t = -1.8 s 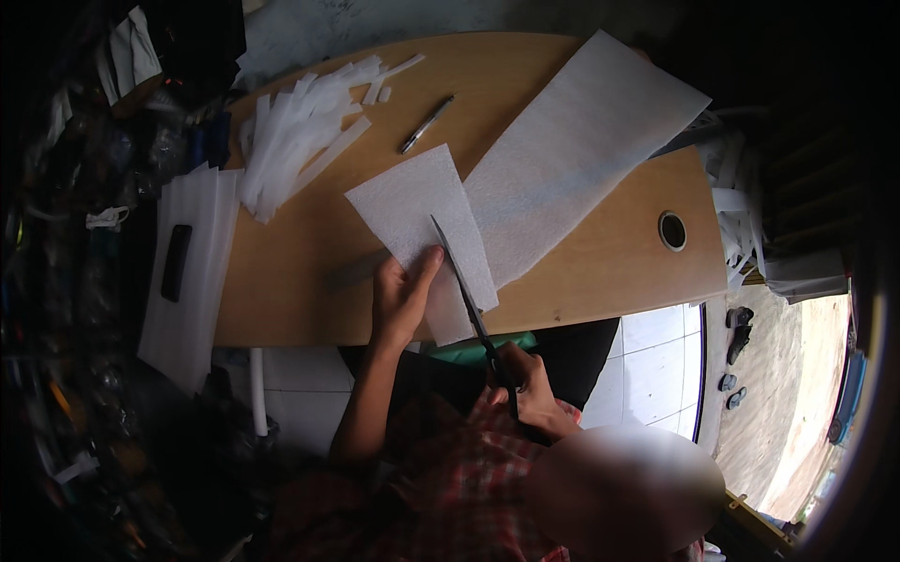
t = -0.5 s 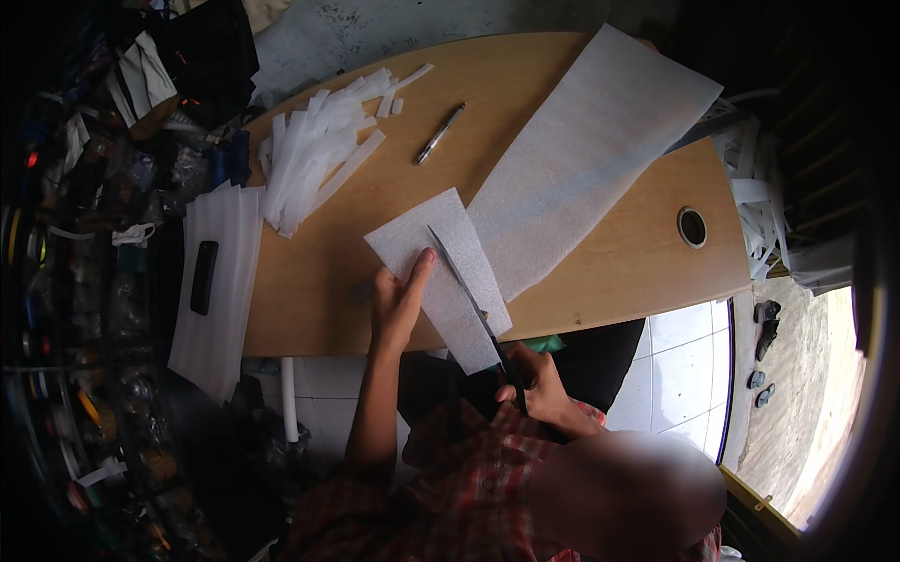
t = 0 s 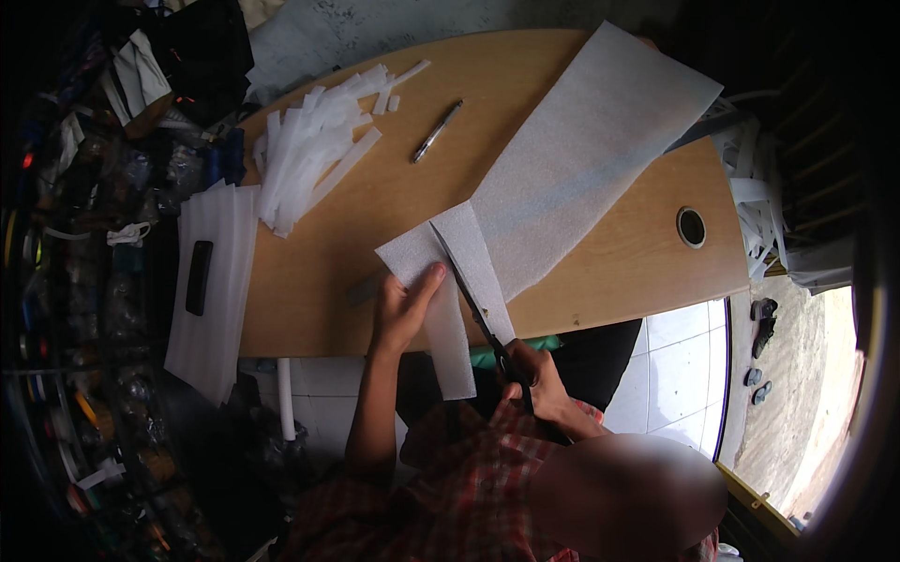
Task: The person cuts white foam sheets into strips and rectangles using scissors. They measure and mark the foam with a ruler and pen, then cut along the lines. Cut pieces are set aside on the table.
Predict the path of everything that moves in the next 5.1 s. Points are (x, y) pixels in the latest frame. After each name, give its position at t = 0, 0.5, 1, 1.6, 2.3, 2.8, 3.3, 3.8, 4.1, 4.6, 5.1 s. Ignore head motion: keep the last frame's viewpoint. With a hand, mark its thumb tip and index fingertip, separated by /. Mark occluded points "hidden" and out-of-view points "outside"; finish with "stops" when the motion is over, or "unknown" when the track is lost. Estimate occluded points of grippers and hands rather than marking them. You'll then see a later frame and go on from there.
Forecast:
black-handled scissors: (482, 319) (472, 310) (451, 293) (716, 321) (793, 339) (790, 337) (689, 302) (489, 289) (493, 307) (492, 321) (492, 313)
wide white foam strip: (437, 295) (421, 302) (369, 297) (366, 300) (366, 300) (366, 300) (357, 291) (380, 291) (430, 287) (446, 294) (456, 288)
white foam strip: hidden (466, 268) (449, 267) (457, 286) (397, 246) (304, 161) hidden hidden hidden hidden hidden
left hand: (437, 267)/(440, 266) (425, 270)/(427, 266) (365, 260)/(366, 268) (426, 287)/(445, 253) (367, 261)/(364, 226) (333, 195)/(300, 174) (369, 265)/(347, 264) (369, 248)/(390, 232) (417, 248)/(413, 243) (435, 250)/(440, 256) (441, 248)/(447, 258)
right hand: (499, 398)/(503, 368) (490, 383)/(498, 358) (462, 358)/(480, 336) (694, 506)/(609, 472) (740, 561)/outside outside (701, 446)/(623, 384) (520, 367)/(491, 347) (509, 390)/(505, 358) (520, 409)/(503, 355) (498, 401)/(511, 366)

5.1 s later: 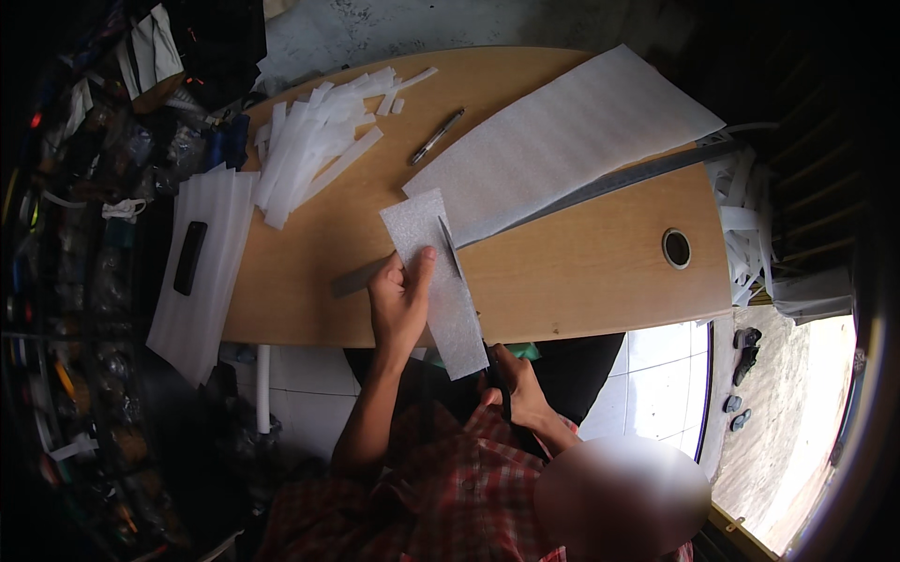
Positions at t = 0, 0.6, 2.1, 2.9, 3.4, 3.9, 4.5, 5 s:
black-handled scissors: (474, 316) (472, 312) (498, 284) (502, 287) (502, 282) (490, 286) (508, 96) (494, 75)
wide white foam strip: (440, 284) (439, 298) (302, 157) (292, 171) (292, 171) hidden hidden hidden
left hand: (429, 248)/(434, 259) (435, 259)/(431, 284) (269, 164)/(242, 195) (441, 272)/(439, 268) (433, 293)/(432, 290) (291, 158)/(272, 142) (446, 207)/(423, 176) (440, 211)/(421, 181)
right hand: (474, 402)/(489, 370) (474, 384)/(488, 364) (513, 341)/(507, 338) (521, 339)/(510, 342) (523, 340)/(513, 344) (516, 338)/(508, 348) (508, 118)/(534, 110) (512, 92)/(514, 79)

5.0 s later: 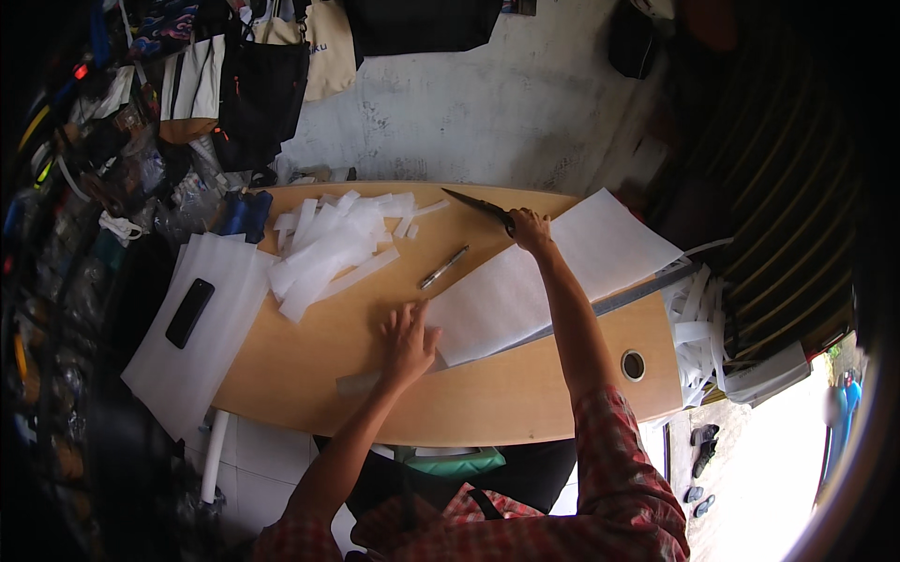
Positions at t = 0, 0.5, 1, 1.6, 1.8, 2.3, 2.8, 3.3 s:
silver pen: (443, 267) (443, 267) (443, 267) (443, 267) (436, 266) (534, 272) (467, 355) (454, 369)
long white foam sheet: (548, 275) (548, 275) (548, 275) (561, 281) (548, 283) (531, 287) (486, 291) (478, 295)
left hand: (437, 331)/(425, 303) (443, 332)/(432, 301) (437, 330)/(427, 302) (433, 325)/(432, 301) (416, 325)/(419, 301) (395, 309)/(386, 286) (334, 321)/(333, 305) (323, 334)/(326, 319)
right hand: (507, 231)/(510, 218) (502, 211)/(503, 204) (708, 486)/(628, 532) (468, 245)/(456, 234) (462, 256)/(455, 251) (492, 266)/(499, 266) (464, 341)/(457, 333) (454, 359)/(440, 348)

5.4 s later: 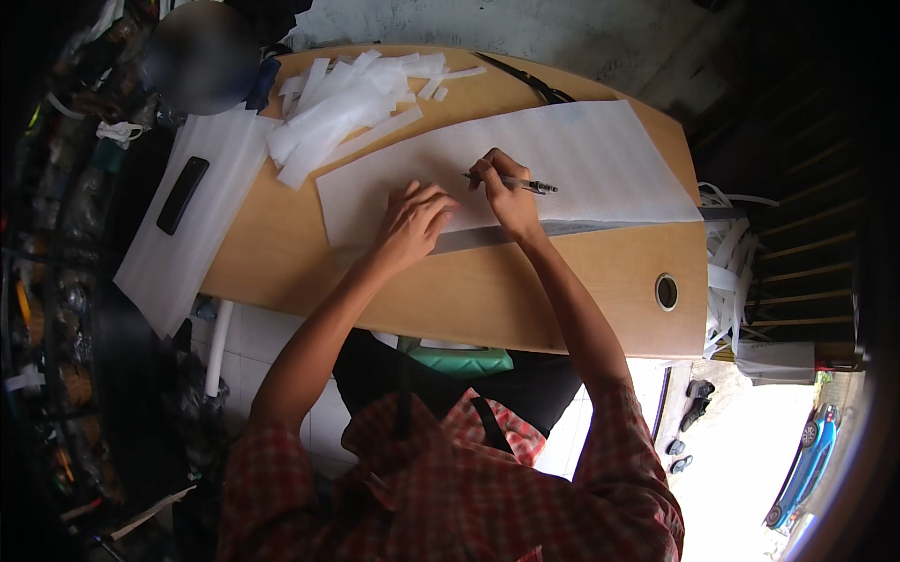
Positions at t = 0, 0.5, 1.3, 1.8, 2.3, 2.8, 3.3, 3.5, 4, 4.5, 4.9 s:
black-handled scissors: (532, 81) (532, 81) (532, 81) (532, 81) (532, 81) (532, 81) (532, 81) (532, 81) (530, 85) (566, 39) (638, 99)
silver pen: (513, 181) (474, 137) (493, 175) (515, 226) (494, 190) (528, 222) (461, 110) stops
left hand: (443, 225)/(449, 214) (450, 205)/(440, 165) (451, 205)/(439, 153) (450, 202)/(438, 151) unknown
right hand: (477, 166)/(476, 179) (449, 122)/(454, 131) (467, 161)/(470, 167) (486, 206)/(488, 213) (471, 177)/(472, 183) (496, 189)/(500, 196) (480, 113)/(482, 105) (479, 111)/(480, 99) (554, 112)/(555, 106) (590, 77)/(596, 63) (638, 128)/(615, 142)

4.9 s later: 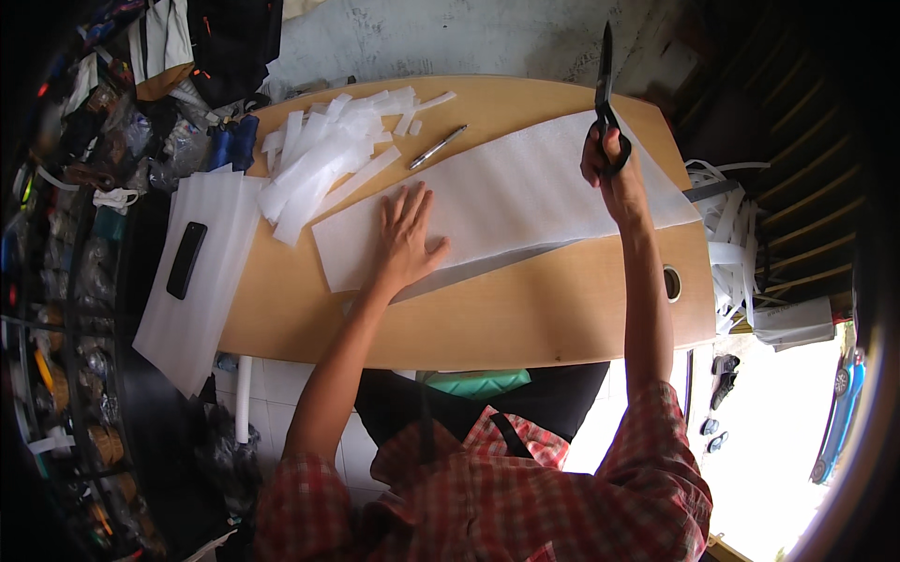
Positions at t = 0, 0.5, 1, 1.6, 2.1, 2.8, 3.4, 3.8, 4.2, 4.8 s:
black-handled scissors: (603, 101) (535, 338) (512, 364) (507, 364) (505, 364) (504, 366) (501, 364) (499, 358) (489, 350) (485, 347)
long white foam sheet: (506, 194) (506, 194) (527, 233) (521, 239) (520, 239) (524, 243) (503, 245) (507, 248) (511, 247) (513, 253)
left hand: (443, 239)/(428, 193) (452, 261)/(445, 234) (459, 299)/(457, 294) (466, 315)/(470, 309) (458, 313)/(464, 306) (468, 335)/(471, 328) (474, 301)/(478, 317) (477, 307)/(477, 314) (471, 320)/(469, 329) (462, 336)/(463, 350)
right hand: (609, 131)/(590, 147) (571, 398)/(539, 384) (531, 423)/(526, 411) (519, 419)/(517, 409) (516, 424)/(508, 401) (508, 427)/(508, 406) (514, 435)/(511, 418) (507, 426)/(510, 413) (492, 420)/(500, 411) (491, 408)/(494, 402)

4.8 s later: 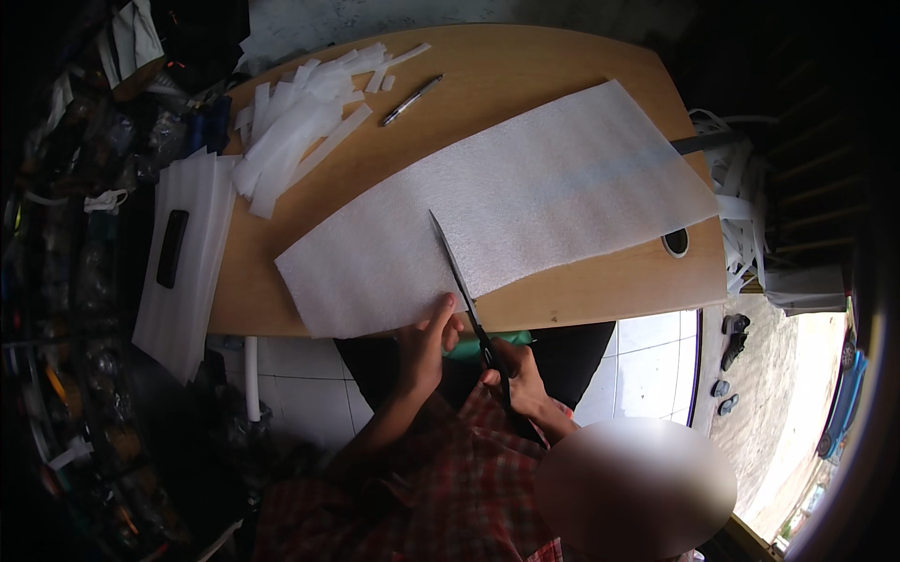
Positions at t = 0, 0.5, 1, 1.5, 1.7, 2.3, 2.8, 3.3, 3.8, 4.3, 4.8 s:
black-handled scissors: (471, 311) (467, 305) (469, 297) (469, 292) (467, 291) (474, 279) (499, 272) (499, 276) (496, 275) (521, 267) (528, 276)
long white foam sheet: (495, 205) (495, 206) (493, 208) (503, 203) (504, 200) (553, 180) (553, 180) (553, 180) (553, 180) (572, 172) (565, 95)
left hand: (449, 299)/(451, 313) (445, 307)/(446, 326) (448, 310)/(446, 323) (453, 317)/(445, 340) (454, 319)/(445, 341) (445, 321)/(446, 340) outside/(551, 549) outside outside (444, 181)/(431, 170) (440, 75)/(431, 69)
right hand: (481, 377)/(489, 368) (473, 375)/(481, 347) (480, 368)/(488, 349) (490, 363)/(498, 345) (484, 363)/(498, 346) (483, 350)/(506, 341) (518, 336)/(520, 335) (520, 335)/(518, 335) (518, 338)/(517, 338) (556, 336)/(532, 335) (556, 336)/(531, 334)

